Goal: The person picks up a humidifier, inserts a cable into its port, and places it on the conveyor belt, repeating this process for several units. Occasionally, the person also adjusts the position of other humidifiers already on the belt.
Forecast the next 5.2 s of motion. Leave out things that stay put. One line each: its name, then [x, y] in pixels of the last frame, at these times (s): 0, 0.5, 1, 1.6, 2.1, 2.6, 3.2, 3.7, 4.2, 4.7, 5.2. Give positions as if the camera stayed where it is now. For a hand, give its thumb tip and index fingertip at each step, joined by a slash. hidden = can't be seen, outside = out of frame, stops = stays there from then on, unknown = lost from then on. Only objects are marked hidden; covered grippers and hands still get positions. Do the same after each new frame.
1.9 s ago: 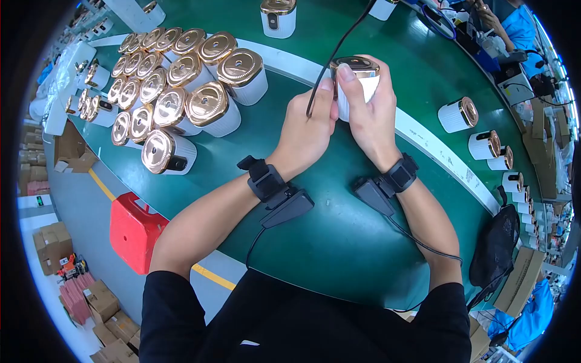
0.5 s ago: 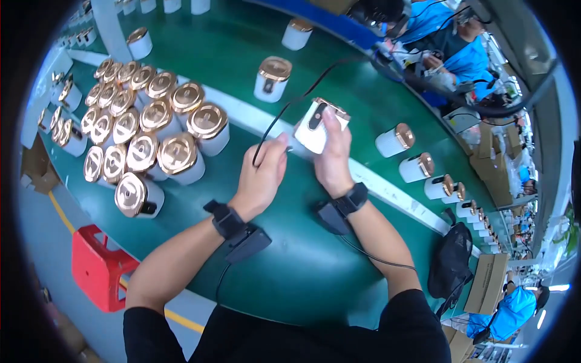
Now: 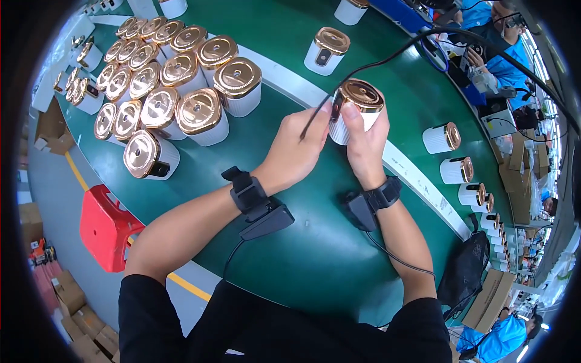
black power cable: [350, 75] [351, 74] [329, 54] [331, 66] [349, 72] [344, 75] [343, 69] [317, 49] [345, 70] [340, 54] [343, 70]
white humidifier with gold lid: [355, 111] [351, 117] [416, 106] [480, 189] stops
white humidifier with gold lid: [326, 51] [326, 51] [326, 51] [353, 92] [352, 109] [353, 118] [354, 122] [428, 92] [447, 135] stops
white humidifier with gold lid: [351, 9] [351, 9] [351, 9] [351, 9] [351, 9] [351, 9] [351, 9] [351, 9] [427, 58] [350, 102] [344, 108]
left hand: [327, 105]/[319, 139] [330, 102]/[319, 139] [304, 95]/[306, 123] [312, 101]/[314, 130] [328, 112]/[318, 126] [327, 112]/[320, 128] [322, 112]/[322, 125] [306, 99]/[306, 119] [311, 98]/[310, 125] [321, 103]/[319, 129] [323, 105]/[316, 120]
right hand: [345, 104]/[352, 88] [345, 102]/[348, 94] [414, 92]/[429, 89] [346, 75]/[355, 64] [339, 79]/[352, 78] [333, 82]/[347, 84] [330, 83]/[347, 88] [401, 74]/[422, 78] [413, 47]/[428, 55] [347, 95]/[341, 80] [331, 95]/[334, 84]

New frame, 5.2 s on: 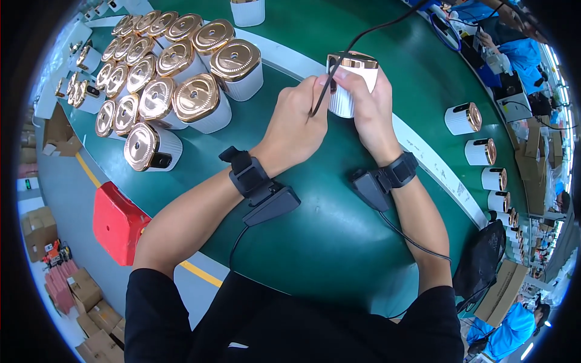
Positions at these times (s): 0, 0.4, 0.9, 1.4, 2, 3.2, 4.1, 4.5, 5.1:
black power cable: [350, 45] [347, 46] [371, 44] [369, 45] [365, 34] [381, 62] [352, 37] [339, 31] [341, 32]
white humidifier with gold lid: [351, 84] [355, 87] [444, 92] [511, 181] stops
white humidifier with gold lid: [247, 11] [247, 11] [247, 11] [311, 21] [356, 88] [499, 169] stops
white humidifier with gold lid: outside outside outside outside outside outside [349, 70] [339, 76] [336, 83]
left hand: [329, 83]/[323, 101] [326, 84]/[322, 101] [329, 76]/[327, 98] [315, 79]/[318, 99] [331, 89]/[334, 110] [331, 92]/[324, 111] [320, 85]/[320, 101] [312, 74]/[315, 102] [315, 74]/[315, 99]
right hand: [337, 72]/[340, 61] [335, 73]/[340, 63] [431, 72]/[457, 66] [318, 24]/[311, 16] [355, 76]/[342, 57] outside [340, 81]/[342, 55] [332, 76]/[340, 52] [332, 72]/[335, 55]

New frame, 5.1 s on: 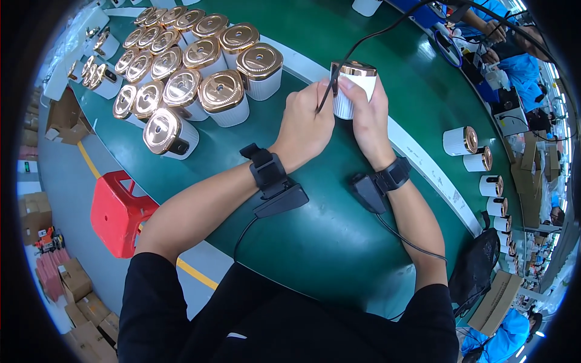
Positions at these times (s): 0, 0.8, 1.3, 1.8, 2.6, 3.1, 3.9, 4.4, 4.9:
black power cable: [354, 46] [359, 47] [374, 56] [376, 47] [373, 70] [362, 49] [372, 63] [373, 67] [367, 68]
white humidifier with gold lid: [353, 89] [366, 90] [373, 93] [450, 96] [460, 133] [463, 148] [473, 159] stops
white humidifier with gold lid: [367, 5] [367, 5] [367, 5] [367, 5] [367, 5] [367, 5] [385, 98] [386, 101] [375, 108]
left hand: [329, 82]/[327, 105] [333, 84]/[337, 105] [344, 86]/[348, 115] [340, 82]/[336, 110] [343, 95]/[338, 117] [346, 97]/[337, 119] [353, 94]/[345, 123] [356, 101]/[344, 126] [354, 99]/[341, 128]
right hand: [344, 82]/[347, 67] [344, 95]/[370, 60] [351, 101]/[384, 59] [436, 89]/[460, 78] [416, 52]/[450, 42] [472, 139]/[478, 133] [385, 93]/[372, 83] [372, 99]/[377, 84] [371, 99]/[375, 84]

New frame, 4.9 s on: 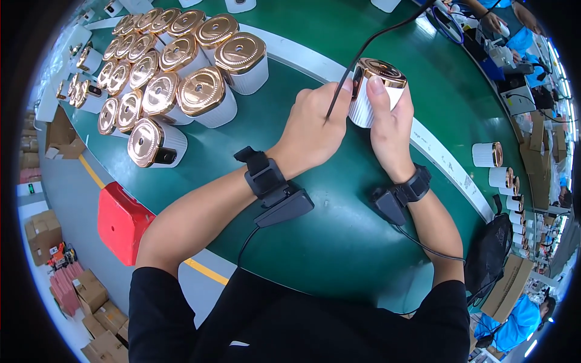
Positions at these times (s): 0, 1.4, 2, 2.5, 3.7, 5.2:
black power cable: [363, 47] [368, 49] [369, 45] [365, 39] [341, 34] [328, 30]
white humidifier with gold lid: [376, 93] [520, 187] stops
white humidifier with gold lid: [385, 4] [411, 21] [375, 86] [374, 90] [508, 145] [508, 145]
white humidifier with gold lid: [241, 4] [241, 4] [241, 4] [241, 4] [365, 81] [420, 81]
left hand: [352, 83]/[340, 115] [339, 78]/[335, 101] [351, 82]/[339, 116] [349, 78]/[339, 115] [339, 71]/[332, 108] [325, 76]/[326, 102]
right hand: [371, 81]/[374, 65] [414, 15]/[408, 14] [370, 90]/[371, 64] [368, 81]/[373, 59] [362, 65]/[362, 53] [405, 60]/[429, 59]

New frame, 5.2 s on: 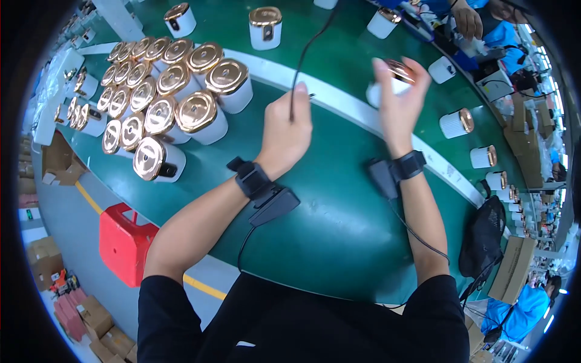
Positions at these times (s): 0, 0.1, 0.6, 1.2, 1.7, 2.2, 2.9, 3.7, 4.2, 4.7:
black power cable: [305, 48] [315, 53] [344, 56] [325, 55] [319, 47] [326, 59] [324, 58] [325, 46] [316, 51] [315, 55]
white humidifier with gold lid: [390, 83] [421, 94] [406, 84] [439, 93] [490, 147] stops
white humidifier with gold lid: [384, 22] [384, 22] [384, 22] [384, 22] [364, 77] [352, 92] [348, 100] [445, 113] stops
white humidifier with gold lid: [265, 27] [265, 27] [265, 27] [265, 27] [265, 27] [265, 27] [265, 27] [265, 27] [334, 82] [339, 94]
left hand: [305, 90]/[308, 113] [309, 88]/[312, 114] [318, 86]/[314, 118] [316, 93]/[313, 120] [319, 87]/[317, 124] [328, 96]/[327, 122] [324, 96]/[327, 115] [314, 86]/[316, 111] [313, 87]/[313, 118] [319, 87]/[313, 120]
right hand: [375, 67]/[398, 63] [416, 76]/[435, 82] [385, 53]/[410, 51] [434, 71]/[452, 72] [370, 75]/[359, 65] [343, 89]/[348, 75] [337, 90]/[345, 77] [367, 68]/[390, 41] [341, 61]/[342, 57] [339, 69]/[342, 62]

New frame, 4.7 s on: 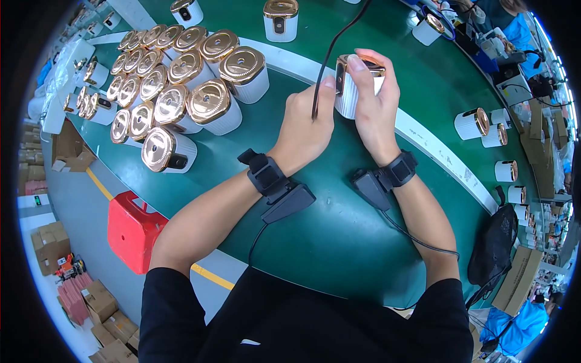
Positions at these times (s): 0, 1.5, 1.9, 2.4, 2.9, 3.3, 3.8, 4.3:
black power cable: [330, 45] [350, 40] [315, 47] [317, 55] [324, 50] [326, 43] [323, 36] [322, 37]
white humidifier with gold lid: [358, 86] [503, 159] stops
white humidifier with gold lid: [428, 29] [448, 43] [392, 83] [368, 93] [361, 93] [361, 97] [459, 85] [440, 66]
white humidifier with gold lid: [281, 20] [281, 20] [281, 20] [281, 20] [281, 20] [281, 20] [281, 20] [385, 74]
right hand: [356, 60]/[359, 53] [438, 37]/[456, 50] [390, 69]/[389, 61] [364, 85]/[371, 62] [361, 86]/[369, 63] [360, 92]/[369, 66] [445, 74]/[485, 68] [369, 56]/[377, 45]

